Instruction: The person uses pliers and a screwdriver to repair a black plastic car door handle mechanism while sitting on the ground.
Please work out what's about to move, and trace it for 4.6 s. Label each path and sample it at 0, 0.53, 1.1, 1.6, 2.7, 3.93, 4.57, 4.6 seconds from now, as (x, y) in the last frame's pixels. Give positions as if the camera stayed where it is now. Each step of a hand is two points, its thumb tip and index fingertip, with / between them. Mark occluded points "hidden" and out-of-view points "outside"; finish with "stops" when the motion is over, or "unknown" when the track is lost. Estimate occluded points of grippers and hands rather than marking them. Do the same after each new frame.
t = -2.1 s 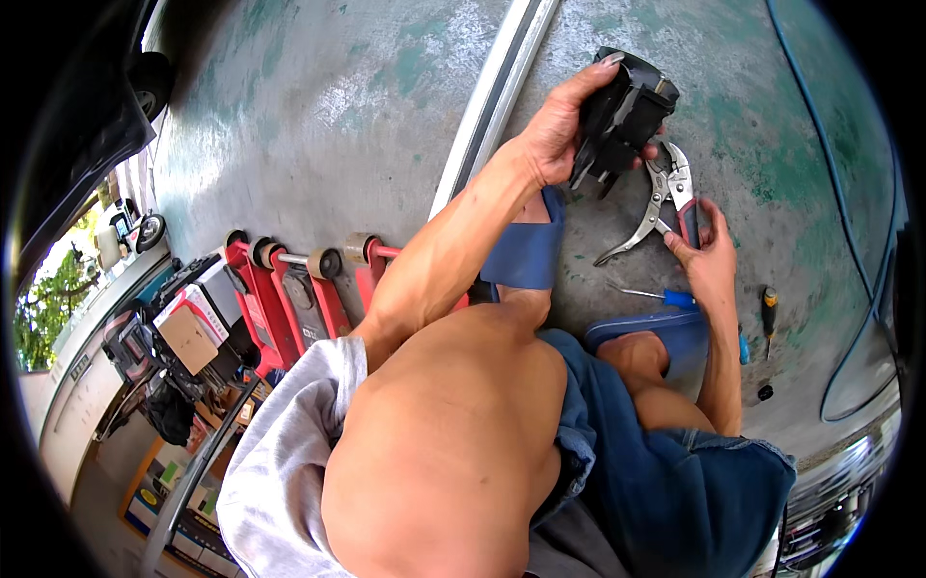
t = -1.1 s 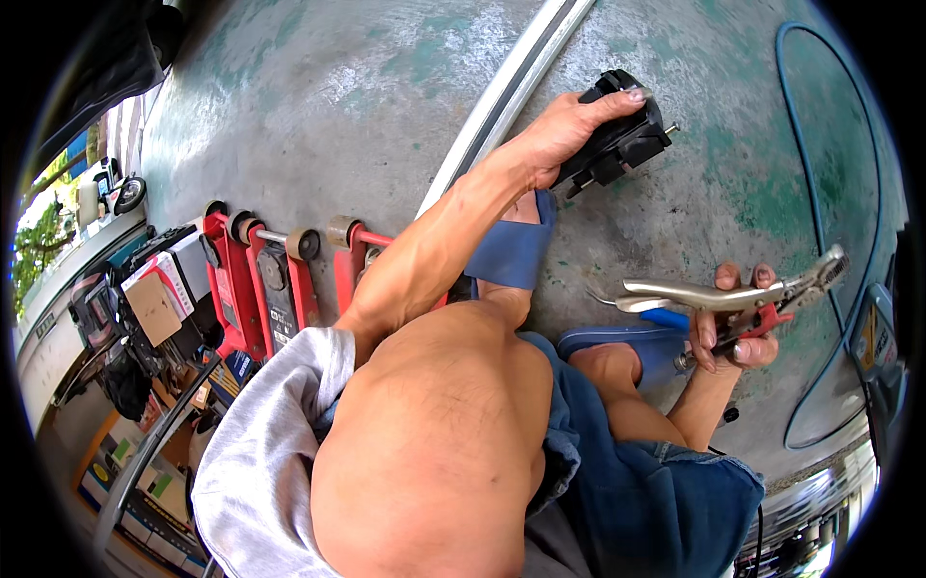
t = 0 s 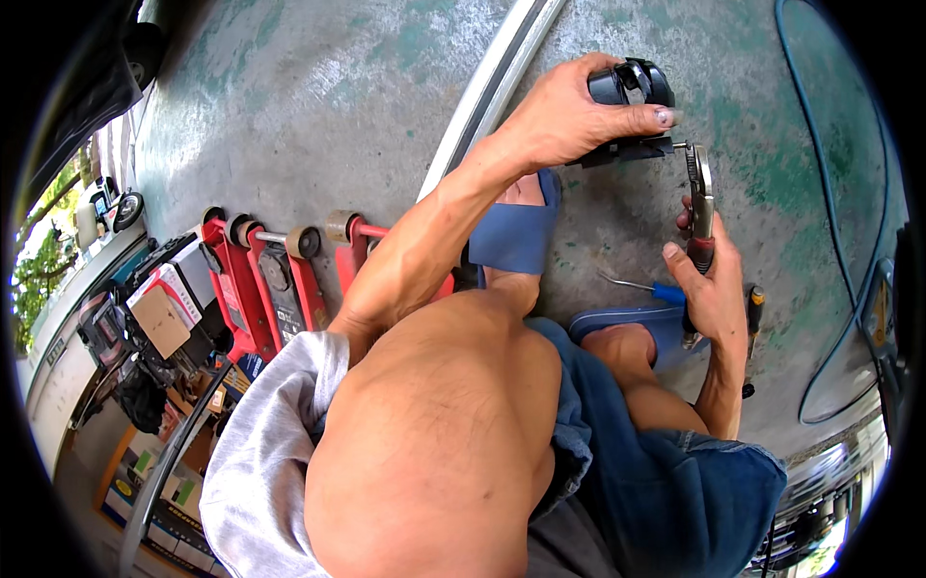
locking pliers with red and black grip: (700, 234) (694, 221) (698, 215) (701, 211) (697, 206) stops
left hand: (674, 128)/(644, 104) (678, 142)/(640, 98) (677, 113)/(637, 78) (686, 117)/(637, 77) (680, 115)/(630, 77) (668, 114)/(613, 66) stops
right hand: (670, 250)/(687, 202) (673, 238)/(687, 190) (676, 232)/(688, 183) (678, 234)/(683, 212) (676, 229)/(684, 216) stops

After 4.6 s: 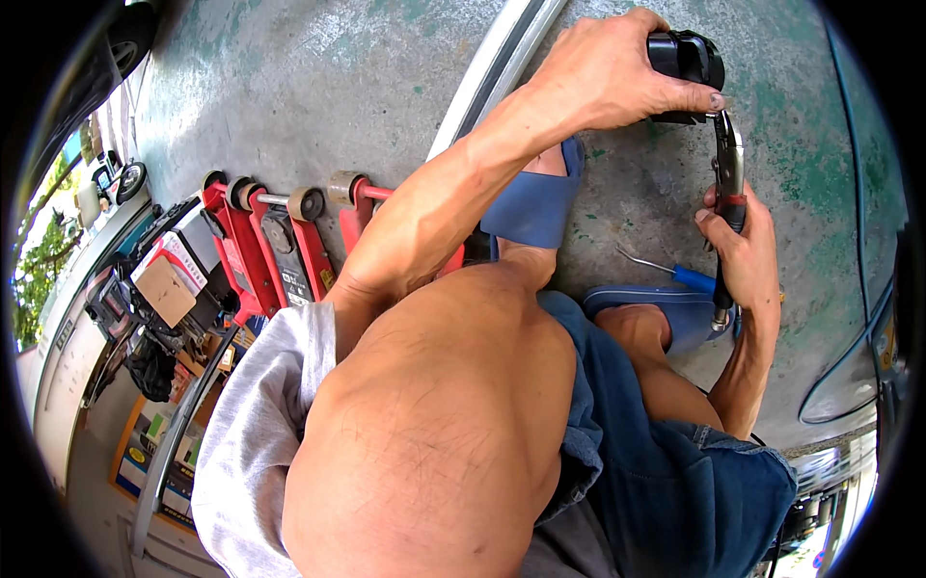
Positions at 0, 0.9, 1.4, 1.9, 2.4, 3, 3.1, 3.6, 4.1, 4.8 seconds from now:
locking pliers with red and black grip: (731, 192) (725, 190) (722, 191) (717, 186) (721, 183) (723, 182) (723, 180) (720, 179) (718, 178) (709, 172)
left hand: (715, 96)/(653, 35) (713, 93)/(656, 45) (710, 95)/(653, 47) (675, 82)/(616, 45) (709, 87)/(652, 59) (704, 89)/(645, 62) (705, 88)/(648, 61) (710, 93)/(651, 65) (706, 112)/(645, 74) (701, 103)/(642, 55)
right hand: (707, 216)/(717, 207) (703, 211)/(711, 204) (703, 213)/(712, 205) (697, 209)/(701, 200) (701, 205)/(705, 196) (701, 201)/(706, 195) (702, 201)/(708, 195) (701, 202)/(707, 195) (699, 200)/(706, 195) (689, 182)/(700, 177)

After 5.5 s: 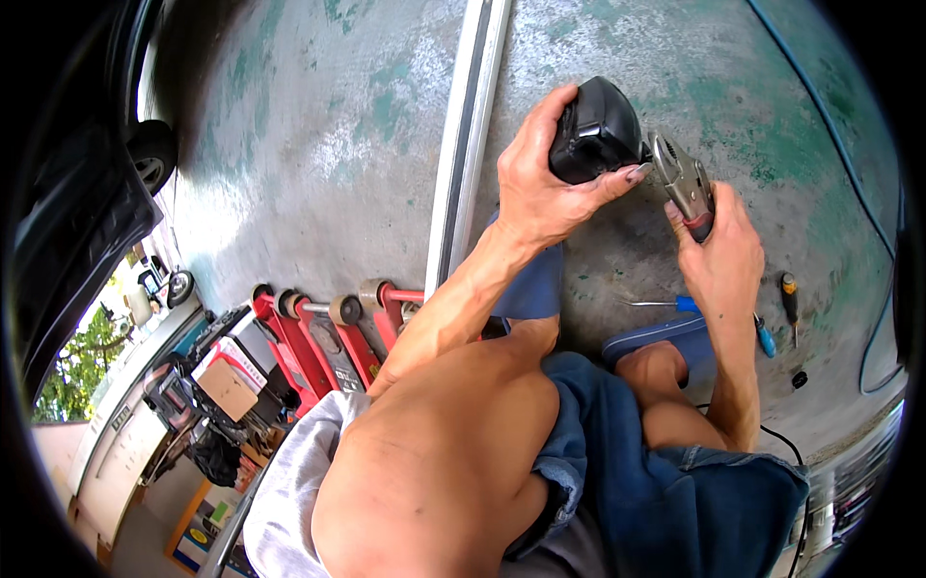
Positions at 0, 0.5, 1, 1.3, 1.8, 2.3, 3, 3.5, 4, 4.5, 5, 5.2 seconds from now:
black plastic car part housing: (596, 133) (555, 157) (526, 156) (527, 155) (540, 147) (539, 144) (552, 139) (560, 151) (536, 127) (526, 130) (544, 107) (563, 99)
locking pliers with red and black grip: (690, 199) (656, 216) (662, 229) (661, 228) (667, 219) (660, 214) (663, 206) (642, 210) (636, 199) (624, 201) (621, 174) (630, 169)
left hand: (633, 180)/(570, 90) (592, 211)/(502, 109) (568, 243)/(451, 104) (577, 247)/(451, 101) (597, 242)/(481, 90) (597, 236)/(483, 88) (604, 218)/(501, 86) (596, 200)/(524, 102) (576, 169)/(504, 87) (548, 141)/(496, 88) (579, 110)/(537, 69) (586, 97)/(550, 64)
right hand: (675, 211)/(708, 192) (671, 245)/(689, 206) (683, 262)/(704, 198) (685, 266)/(703, 193) (671, 258)/(702, 189) (669, 253)/(693, 190) (664, 239)/(688, 189) (640, 231)/(654, 214) (647, 249)/(660, 228) (643, 275)/(659, 236) (646, 260)/(651, 229) (653, 253)/(663, 227)

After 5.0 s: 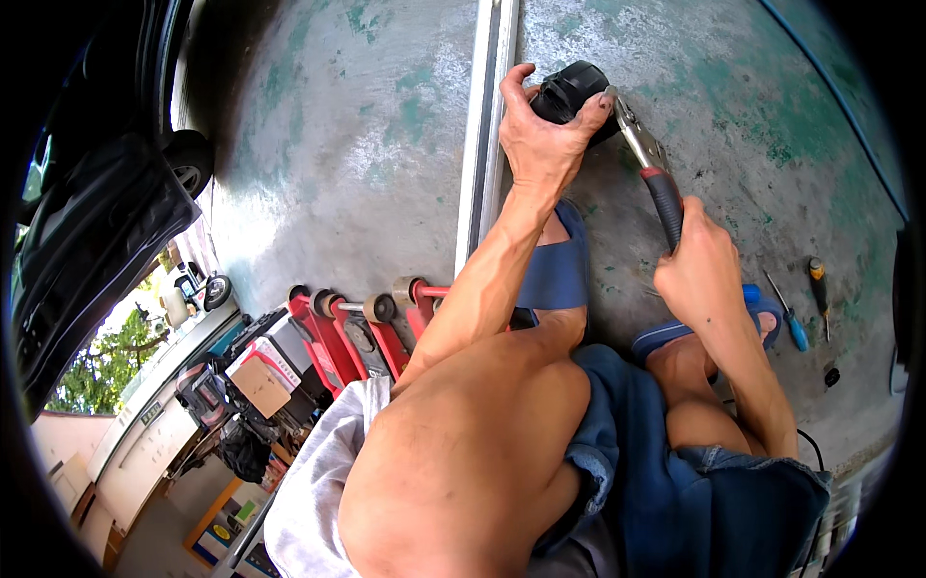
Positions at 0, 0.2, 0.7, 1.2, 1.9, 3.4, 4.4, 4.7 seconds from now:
black plastic car part housing: (574, 100) (592, 93) (598, 82) (586, 80) (581, 85) (579, 102) (572, 108) (595, 115)
locking pliers with red and black grip: (653, 166) (661, 161) (651, 153) (643, 149) (636, 168) (652, 156) (659, 141) (679, 172)
left hand: (606, 101)/(565, 64) (614, 90)/(578, 60) (626, 71)/(585, 65) (610, 68)/(574, 66) (604, 73)/(573, 76) (580, 46)/(598, 60) (558, 64)/(579, 73) (590, 72)/(604, 82)
right hand: (680, 253)/(685, 221) (687, 245)/(696, 219) (674, 239)/(686, 215) (669, 240)/(677, 218) (651, 243)/(659, 213) (678, 224)/(680, 178) (695, 207)/(689, 172) (711, 232)/(710, 203)

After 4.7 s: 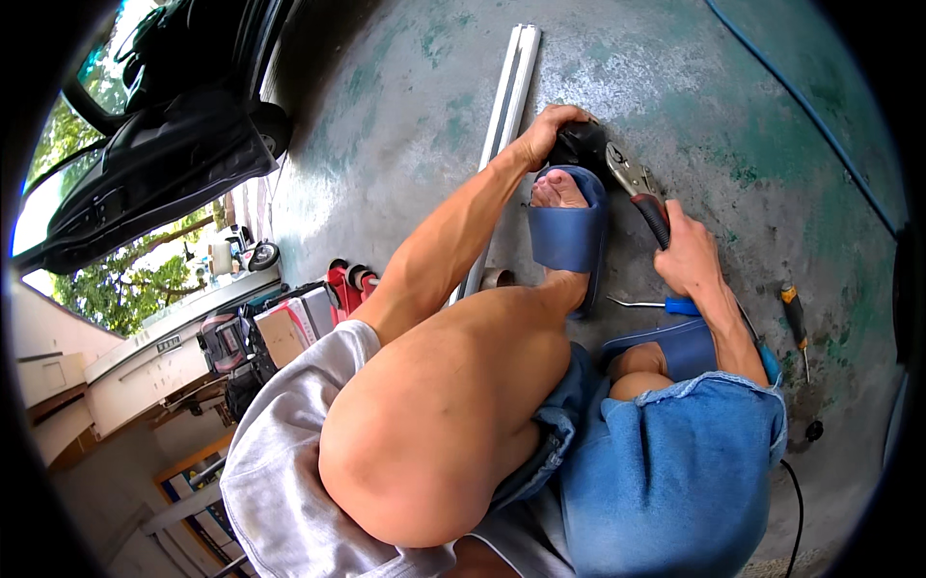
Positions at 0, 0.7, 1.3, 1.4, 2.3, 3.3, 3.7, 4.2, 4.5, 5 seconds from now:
locking pliers with red and black grip: (641, 192) (639, 206) (634, 208) (635, 207) (623, 212) (621, 206) (631, 207) (632, 196) (634, 202) (634, 186)
left hand: (575, 110)/(589, 119) (591, 133)/(599, 140) (594, 130)/(603, 140) (593, 129)/(603, 139) (593, 136)/(598, 145) (586, 129)/(599, 141) (589, 129)/(600, 137) (602, 123)/(588, 116) (593, 126)/(585, 124) (579, 113)/(571, 117)
right hand: (669, 246)/(670, 221) (664, 260)/(665, 230) (646, 275)/(659, 245) (645, 278)/(657, 248) (612, 263)/(608, 258) (613, 264)/(617, 263) (624, 261)/(627, 261) (625, 247)/(628, 250) (634, 254)/(636, 254) (642, 235)/(640, 235)

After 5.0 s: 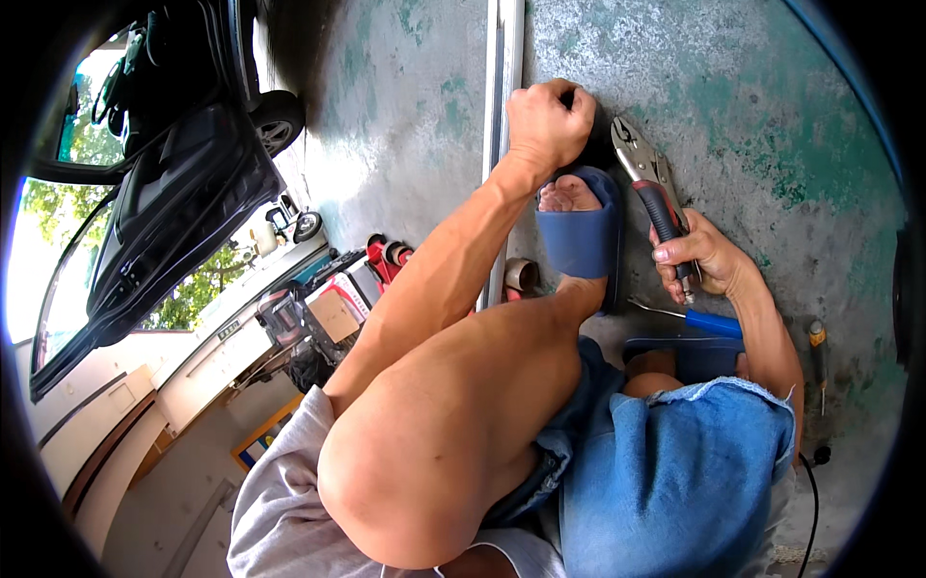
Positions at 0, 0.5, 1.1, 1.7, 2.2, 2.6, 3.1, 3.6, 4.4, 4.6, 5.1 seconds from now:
black plastic car part housing: (586, 127) (591, 125) (592, 136) (609, 110) (619, 112) (609, 110) (608, 118) (611, 115) (593, 95) (592, 104) (596, 84)
locking pliers with red and black grip: (654, 189) (651, 170) (659, 160) (655, 159) (663, 176) (662, 182) (661, 191) (667, 175) (673, 146) (667, 157) (666, 130)
left hand: (584, 95)/(577, 95) (583, 86)/(571, 85) (578, 77)/(576, 85) (614, 55)/(590, 72) (626, 85)/(616, 81) (610, 83)/(605, 88) (611, 88)/(601, 97) (605, 76)/(597, 78) (589, 44)/(618, 58) (593, 50)/(621, 64) (608, 29)/(628, 39)
right hand: (659, 254)/(660, 247) (676, 237)/(690, 214) (696, 224)/(704, 200) (682, 224)/(695, 192) (690, 265)/(701, 229) (683, 264)/(697, 216) (686, 264)/(695, 205) (689, 245)/(697, 184) (687, 229)/(707, 164) (680, 238)/(700, 174) (675, 212)/(690, 159)

